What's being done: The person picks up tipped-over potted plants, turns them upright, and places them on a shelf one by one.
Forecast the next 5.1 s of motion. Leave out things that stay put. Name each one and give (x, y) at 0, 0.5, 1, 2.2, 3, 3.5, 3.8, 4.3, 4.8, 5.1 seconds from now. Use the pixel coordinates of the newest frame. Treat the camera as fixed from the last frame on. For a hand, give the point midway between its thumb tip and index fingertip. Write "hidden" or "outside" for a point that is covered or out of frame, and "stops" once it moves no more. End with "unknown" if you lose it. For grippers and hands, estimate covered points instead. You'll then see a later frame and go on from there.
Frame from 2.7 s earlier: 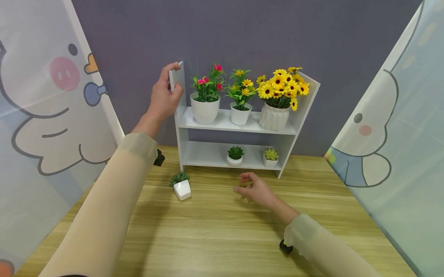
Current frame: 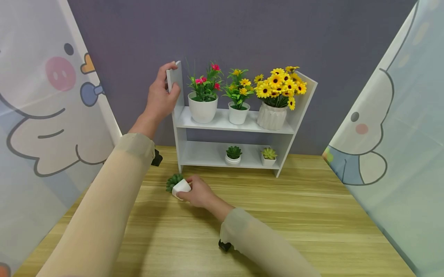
green succulent in a white square pot: (179, 186) (181, 188) (185, 189) (190, 190) (189, 184) (195, 167) (197, 160) (200, 156) (200, 154) (200, 153)
right hand: (178, 191) (182, 196) (188, 198) (191, 199) (190, 189) (196, 170) (200, 162) (202, 160) stops

